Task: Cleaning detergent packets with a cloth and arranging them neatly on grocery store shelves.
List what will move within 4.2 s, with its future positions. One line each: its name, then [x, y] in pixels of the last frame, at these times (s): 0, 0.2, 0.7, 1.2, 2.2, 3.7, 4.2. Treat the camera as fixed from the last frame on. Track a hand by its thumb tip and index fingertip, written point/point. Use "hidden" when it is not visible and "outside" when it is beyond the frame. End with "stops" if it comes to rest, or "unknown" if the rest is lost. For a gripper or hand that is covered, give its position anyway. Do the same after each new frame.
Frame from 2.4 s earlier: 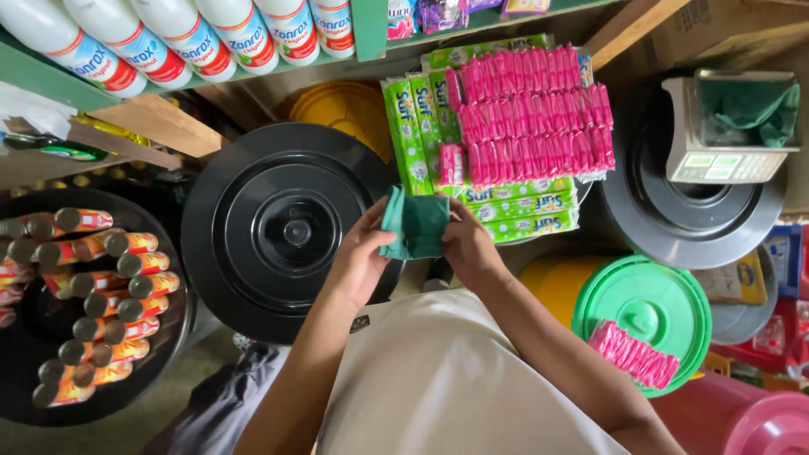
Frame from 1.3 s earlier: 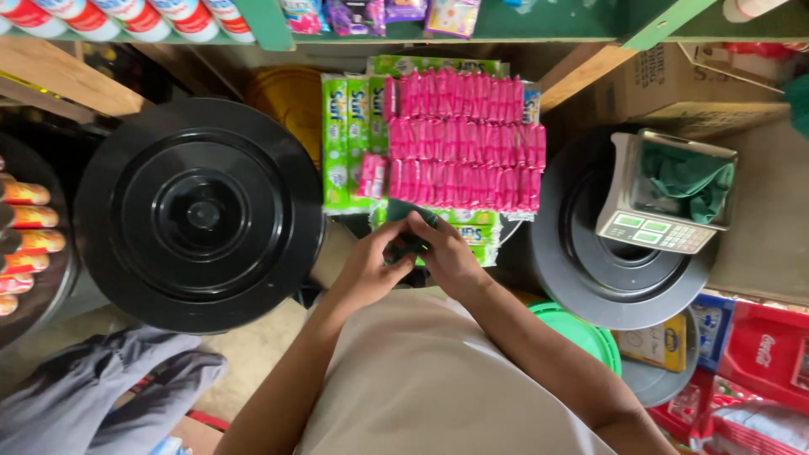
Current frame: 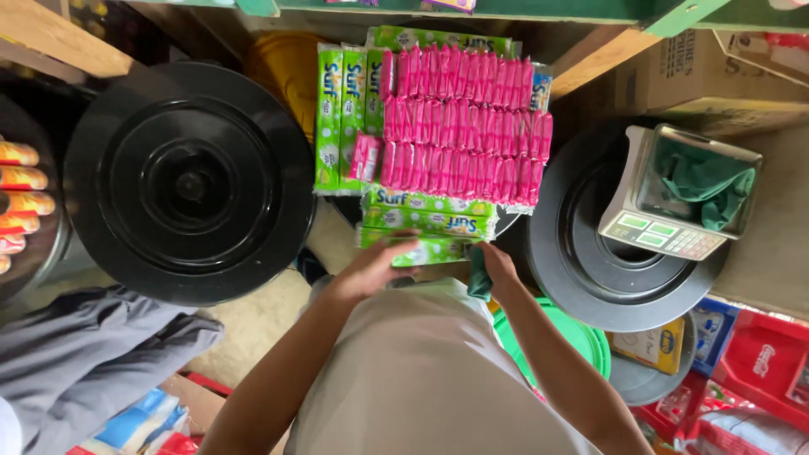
dark green cleaning cloth: [479, 272] [479, 274] [316, 216] [284, 127] [215, 160] [127, 196] [313, 120]
long green Surf detergent packet: [423, 249] [425, 243] [278, 240] [256, 222] [290, 228] [288, 126] [281, 142]
left hand: [409, 239]/[411, 229] [412, 242]/[426, 231] [69, 199]/[197, 190] [88, 197]/[162, 141] [148, 177]/[237, 167] [118, 81]/[212, 53] [152, 119]/[200, 65]
right hand: [476, 242]/[471, 247] [484, 242]/[476, 246] [323, 162]/[318, 162] [282, 131]/[302, 100] [201, 187]/[190, 159] [109, 214]/[91, 179] [333, 80]/[298, 68]

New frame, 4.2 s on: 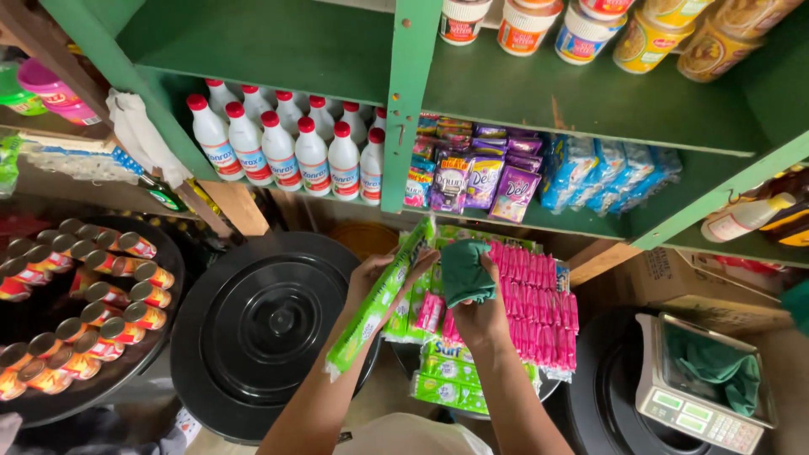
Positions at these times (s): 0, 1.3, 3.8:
dark green cleaning cloth: [465, 272] [209, 294] outside
long green Surf detergent packet: [382, 296] [213, 319] hidden
left hand: [386, 257]/[414, 237] [183, 281]/[223, 261] unknown
right hand: [485, 253]/[462, 245] [195, 315]/[190, 295] outside

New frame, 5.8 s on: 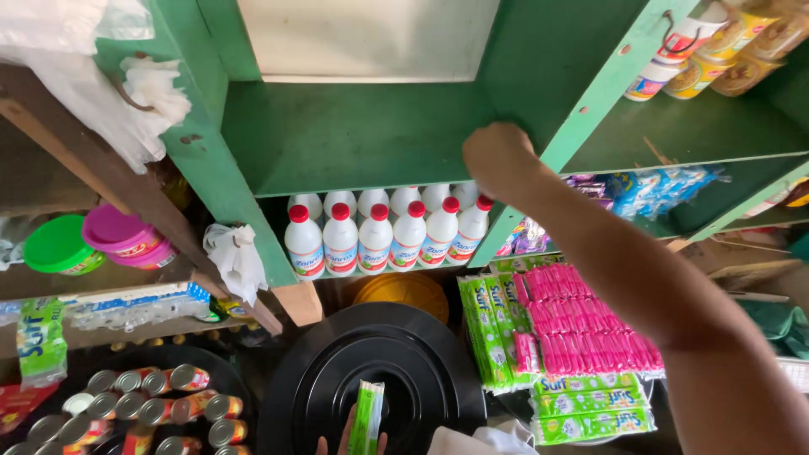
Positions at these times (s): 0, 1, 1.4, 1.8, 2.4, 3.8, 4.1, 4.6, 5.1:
dark green cleaning cloth: hidden [433, 123] [270, 99] [254, 100] [272, 170] [454, 277] [475, 190] [315, 128] [307, 214]
long green Surf detergent packet: hidden [376, 435] [387, 421] [387, 432] [422, 434] outside outside outside outside
right hand: [497, 176]/[492, 167] [437, 133]/[448, 120] [273, 103]/[277, 99] [253, 109]/[254, 97] [271, 194]/[256, 181] [494, 236]/[453, 261] [505, 192]/[499, 184] [323, 125]/[325, 111] [319, 209]/[311, 196]

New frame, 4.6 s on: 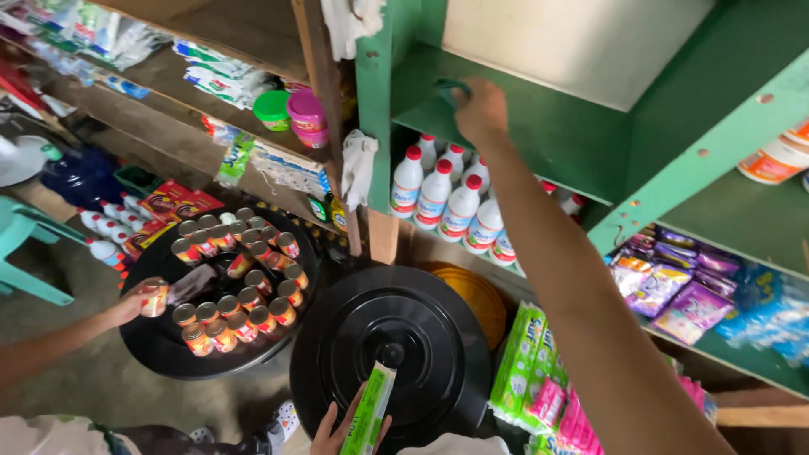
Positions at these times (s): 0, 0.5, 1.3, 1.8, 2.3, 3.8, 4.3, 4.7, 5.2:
dark green cleaning cloth: [451, 92] [409, 139] [496, 138] [419, 260] [364, 392] outside [547, 369] [376, 383] [349, 372]
long green Surf detergent packet: [368, 412] [363, 383] [367, 391] [342, 393] [388, 369] outside [458, 452] [397, 367] [395, 338]
left hand: [333, 405]/[366, 389] [324, 389]/[359, 369] [324, 392]/[362, 374] [318, 373]/[349, 348] [365, 320]/[413, 304] [508, 439]/[575, 428] [447, 382]/[476, 349] [401, 332]/[434, 308] [397, 290]/[430, 280]
right hand: [457, 92]/[465, 83] [419, 139]/[420, 130] [515, 140]/[511, 119] [429, 250]/[425, 239] [372, 419]/[372, 384] outside [545, 355]/[552, 352] [378, 407]/[380, 390] [354, 390]/[354, 362]

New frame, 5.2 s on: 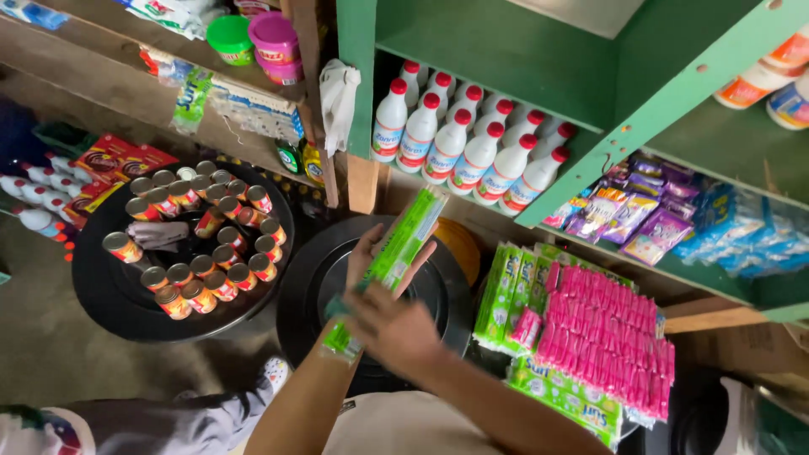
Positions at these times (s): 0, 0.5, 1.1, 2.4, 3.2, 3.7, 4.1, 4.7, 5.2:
dark green cleaning cloth: [341, 307] [437, 238] [467, 364] [579, 162] [582, 147] [564, 180] [482, 215] [479, 218] [477, 283]
long green Surf detergent packet: [387, 269] [403, 290] [442, 255] [606, 62] [619, 51] [610, 70] stops
left hand: [383, 223]/[416, 210] [398, 248]/[412, 252] [446, 225]/[418, 181] [593, 135]/[606, 76] [598, 116]/[613, 66] [573, 156]/[588, 93] [469, 209]/[470, 203] [351, 192]/[389, 191] [402, 229]/[432, 239]
right hand: [349, 324]/[346, 297] [434, 245]/[440, 227] [450, 344]/[454, 338] [607, 116]/[585, 120] [622, 101]/[595, 111] [599, 147]/[572, 137] [505, 189]/[496, 187] [464, 207]/[482, 175] [484, 258]/[487, 243]

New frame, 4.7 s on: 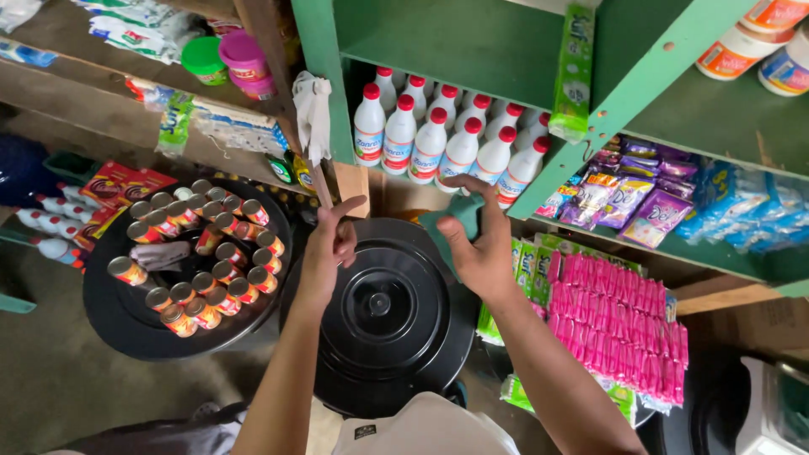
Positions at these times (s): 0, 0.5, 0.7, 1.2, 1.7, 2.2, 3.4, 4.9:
dark green cleaning cloth: [453, 227] [466, 290] [494, 365] [622, 453] outside outside outside [419, 297]
long green Surf detergent packet: [525, 397] [525, 397] [525, 397] [525, 397] [704, 406] [734, 414] [771, 435] [366, 225]
left hand: [322, 210]/[365, 204] [382, 242]/[417, 247] [427, 299]/[448, 313] [477, 364]/[475, 362] [529, 412]/[523, 385] [547, 396]/[532, 392] [551, 381]/[541, 380] [339, 205]/[336, 202]
right hand: [436, 219]/[453, 183] [470, 264]/[474, 248] [509, 336]/[505, 328] [631, 420]/[620, 428] [644, 435]/[638, 447] [649, 434]/[642, 443] [583, 429]/[580, 432] [411, 269]/[408, 279]

